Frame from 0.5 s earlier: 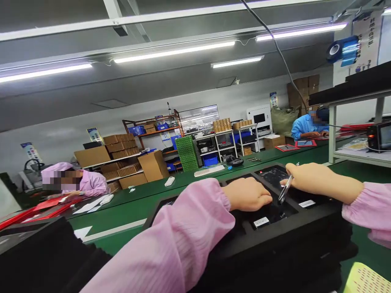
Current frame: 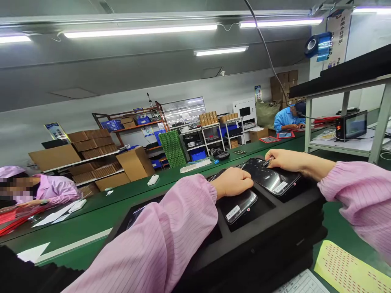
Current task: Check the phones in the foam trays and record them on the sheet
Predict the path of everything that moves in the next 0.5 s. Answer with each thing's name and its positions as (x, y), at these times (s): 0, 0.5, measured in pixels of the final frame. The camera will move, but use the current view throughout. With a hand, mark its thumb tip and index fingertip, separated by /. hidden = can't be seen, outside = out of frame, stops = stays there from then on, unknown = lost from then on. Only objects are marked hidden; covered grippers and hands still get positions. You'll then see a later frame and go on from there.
pen: (268, 162) (250, 171)
black phone with white label: (234, 201) (227, 205)
black phone with white label: (269, 176) (249, 187)
left hand: (252, 183)/(244, 188) (163, 222)/(150, 235)
right hand: (267, 167)/(266, 163) (229, 173)/(242, 175)

